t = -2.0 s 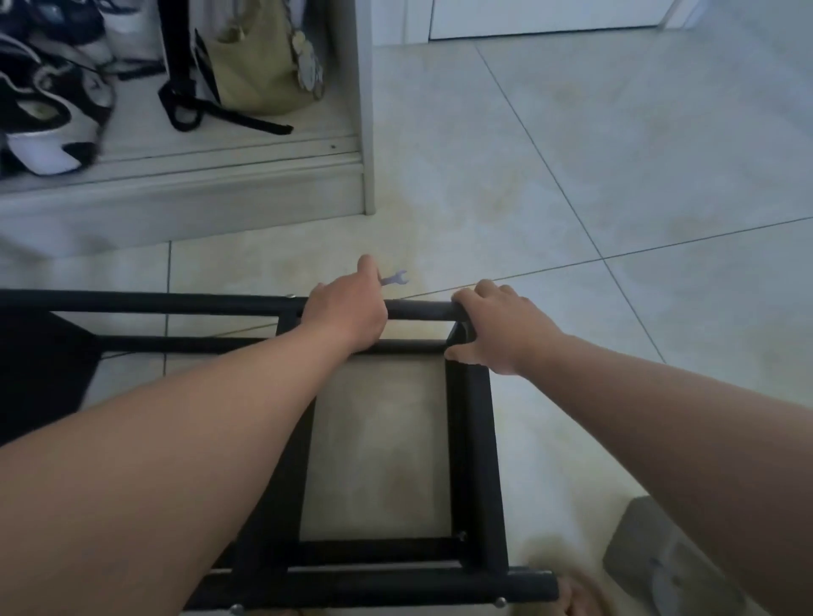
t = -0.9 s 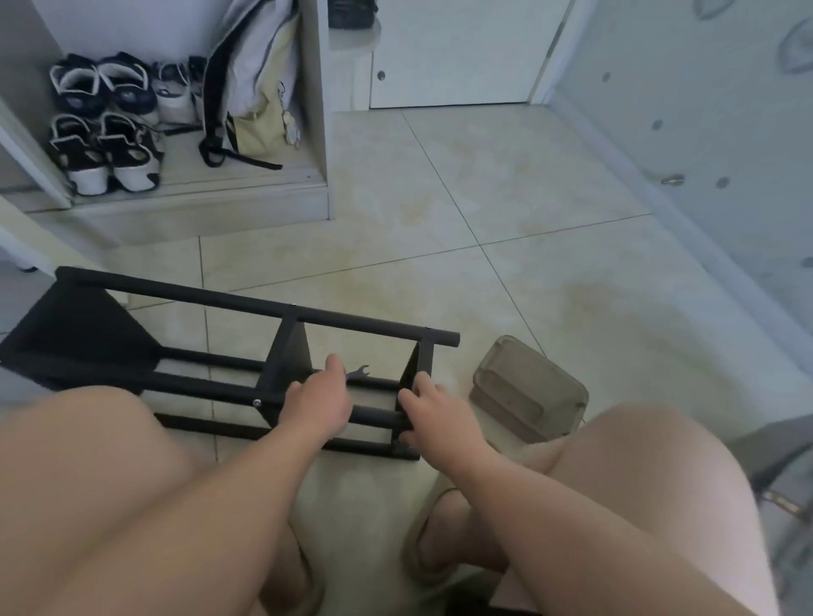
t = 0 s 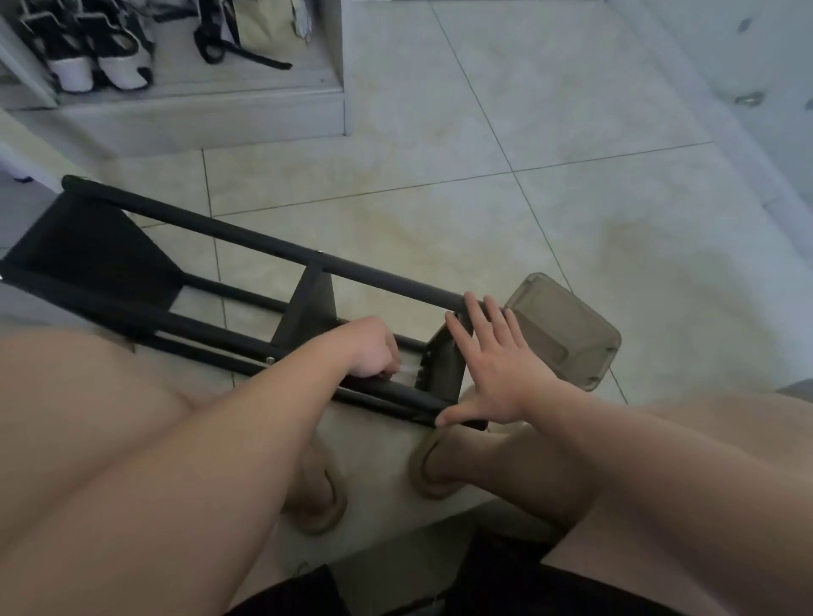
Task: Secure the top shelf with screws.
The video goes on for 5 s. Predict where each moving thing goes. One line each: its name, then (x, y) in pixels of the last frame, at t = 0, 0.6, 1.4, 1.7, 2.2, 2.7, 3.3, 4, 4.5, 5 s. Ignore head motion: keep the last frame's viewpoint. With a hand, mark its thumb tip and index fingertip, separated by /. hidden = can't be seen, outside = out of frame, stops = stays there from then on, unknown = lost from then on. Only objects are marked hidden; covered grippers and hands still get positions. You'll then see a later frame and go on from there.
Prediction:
small silver wrench: (404, 368) (445, 360) (444, 362) (442, 366) (437, 375) (433, 385) (430, 372) (443, 348) (442, 354) (442, 355)
left hand: (392, 367)/(393, 377) (446, 349)/(442, 351) (445, 354)/(442, 359) (442, 356)/(440, 368) (430, 364)/(431, 374) (424, 383)/(426, 389) (428, 366)/(434, 368) (445, 351)/(441, 345) (442, 359)/(440, 353) (442, 361)/(443, 353)

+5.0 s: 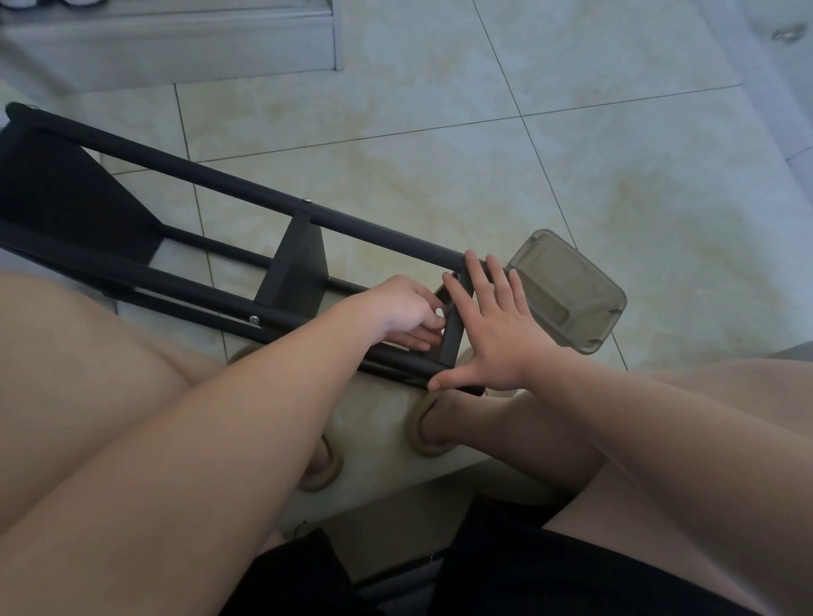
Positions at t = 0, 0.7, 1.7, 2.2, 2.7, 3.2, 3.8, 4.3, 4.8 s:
black three-tier shelf rack: (250, 259) (251, 258) (250, 259) (253, 260) (246, 287) (303, 248) (340, 246) (341, 256) (341, 257)
small silver wrench: (441, 315) (437, 332) (429, 341) (429, 347) (305, 242) (371, 247) (373, 261) (371, 269) (367, 290)
left hand: (441, 321)/(443, 313) (433, 320)/(432, 329) (418, 336)/(422, 348) (413, 343)/(411, 352) (276, 242)/(271, 248) (358, 243)/(359, 258) (353, 260)/(357, 267) (344, 270)/(351, 276) (364, 291)/(365, 290)
right hand: (425, 381)/(447, 271) (424, 381)/(448, 271) (424, 380)/(447, 270) (428, 382)/(447, 272) (374, 365)/(376, 325) (456, 297)/(446, 271) (421, 302)/(427, 298) (395, 321)/(397, 217) (391, 314)/(401, 208)

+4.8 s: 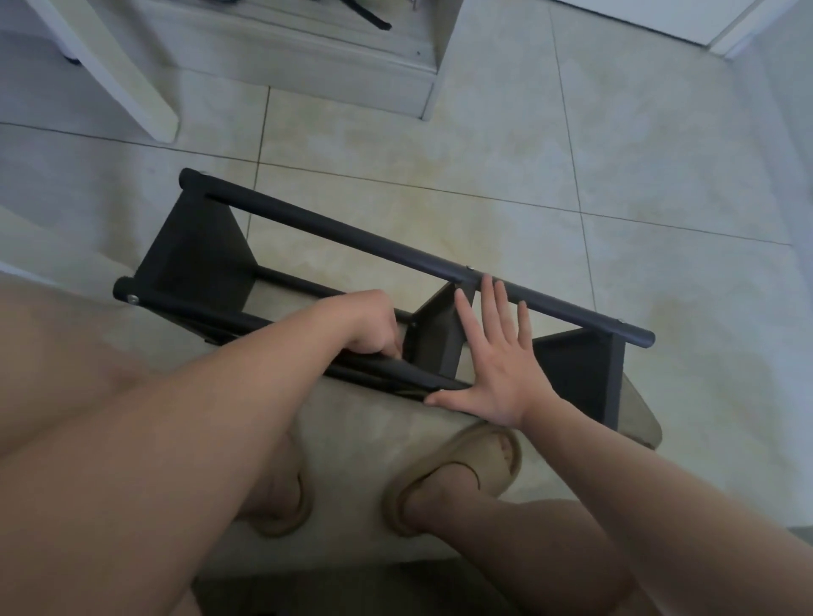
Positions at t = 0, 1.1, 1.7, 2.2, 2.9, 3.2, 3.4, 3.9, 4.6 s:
small silver wrench: (400, 354) (438, 334) (438, 335) (439, 336) (435, 341) (433, 347) (432, 350) (431, 357) (434, 331)
left hand: (397, 356)/(397, 352) (440, 324)/(438, 329) (439, 334)/(438, 336) (441, 333)/(439, 335) (430, 330)/(435, 343) (424, 338)/(430, 349) (421, 345)/(427, 356) (421, 357)/(425, 359) (434, 334)/(438, 331)

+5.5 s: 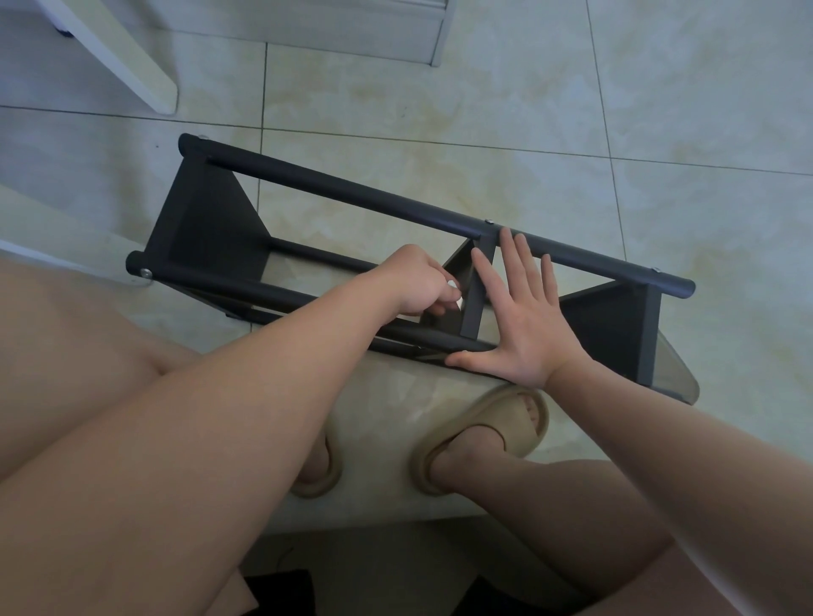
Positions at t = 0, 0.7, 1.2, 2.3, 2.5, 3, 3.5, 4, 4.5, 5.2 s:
black three-tier shelf rack: (408, 278) (407, 278) (407, 279) (407, 279) (407, 278) (405, 285) (412, 248) (404, 216) (399, 209) (398, 186)
small silver wrench: (457, 296) (457, 297) (455, 304) (451, 319) (451, 321) (396, 308) (392, 211) (388, 117) (393, 73) (423, 149)
left hand: (453, 292)/(455, 292) (457, 287)/(457, 296) (450, 288)/(451, 305) (439, 319)/(444, 324) (436, 321)/(444, 329) (374, 304)/(371, 320) (384, 230)/(385, 224) (364, 146)/(361, 144) (372, 78)/(375, 77) (409, 145)/(410, 153)
right hand: (443, 350)/(478, 247) (443, 351)/(476, 248) (442, 351)/(477, 248) (444, 353)/(477, 249) (442, 353)/(476, 249) (453, 348)/(471, 259) (507, 275)/(495, 214) (481, 160)/(467, 136) (468, 118)/(464, 114) (446, 189)/(452, 159)

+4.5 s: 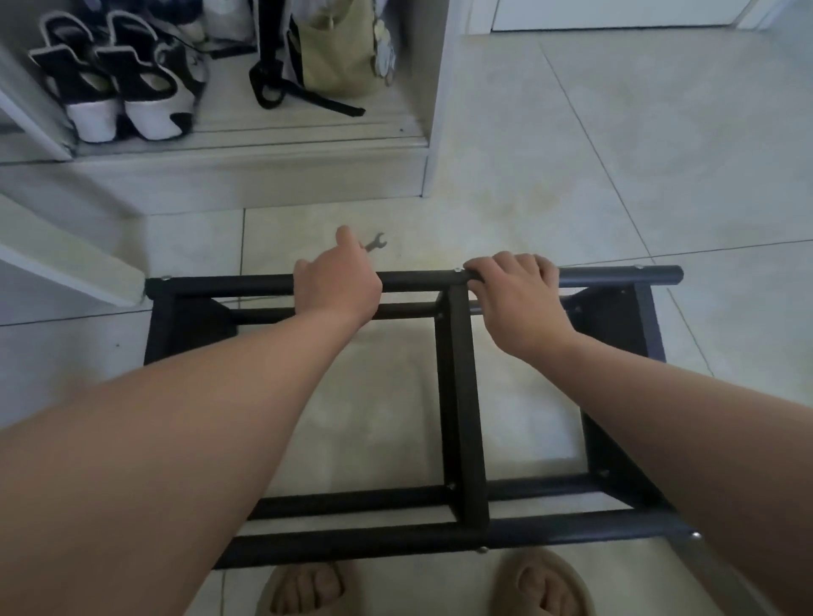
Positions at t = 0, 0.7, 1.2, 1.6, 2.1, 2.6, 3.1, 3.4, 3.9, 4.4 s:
black three-tier shelf rack: (406, 406) (400, 381) stops
small silver wrench: (375, 243) (427, 329) (428, 467) (443, 475) (446, 460) (445, 446) (445, 446) (444, 441) (445, 447) (446, 458)
left hand: (350, 254)/(353, 251) (406, 329)/(409, 336) (420, 454)/(422, 460) (438, 465)/(434, 470) (448, 445)/(444, 454) (449, 441)/(451, 450) (446, 442)/(448, 449) (447, 436)/(448, 444) (445, 440)/(446, 453) (438, 451)/(442, 464)
right hand: (477, 278)/(470, 269) (467, 378)/(467, 331) (471, 517)/(467, 409) (468, 513)/(464, 410) stops

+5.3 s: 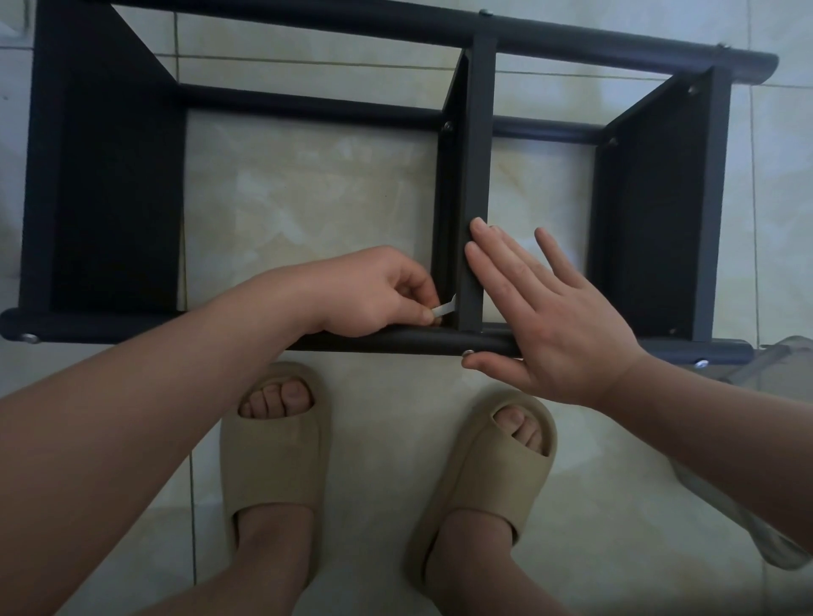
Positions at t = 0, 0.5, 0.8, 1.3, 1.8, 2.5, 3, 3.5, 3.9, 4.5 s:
small silver wrench: (442, 309) (450, 287) (446, 270) (449, 267) (448, 268) (447, 286) (445, 297) (445, 307) (444, 302) hidden
left hand: (434, 317)/(437, 322) (445, 282)/(455, 280) (454, 275)/(453, 278) (450, 261)/(455, 272) (450, 263)/(451, 273) (431, 281)/(442, 293) (434, 299)/(441, 308) (435, 312)/(437, 319) (436, 302)/(433, 314) (380, 279)/(376, 285)
right hand: (462, 348)/(476, 242) (463, 346)/(473, 246) (464, 345)/(474, 245) (463, 345)/(474, 245) (462, 346)/(475, 246) (462, 346)/(473, 246) (462, 345)/(476, 245) (463, 345)/(474, 245) (464, 346)/(474, 246) (536, 329)/(529, 300)

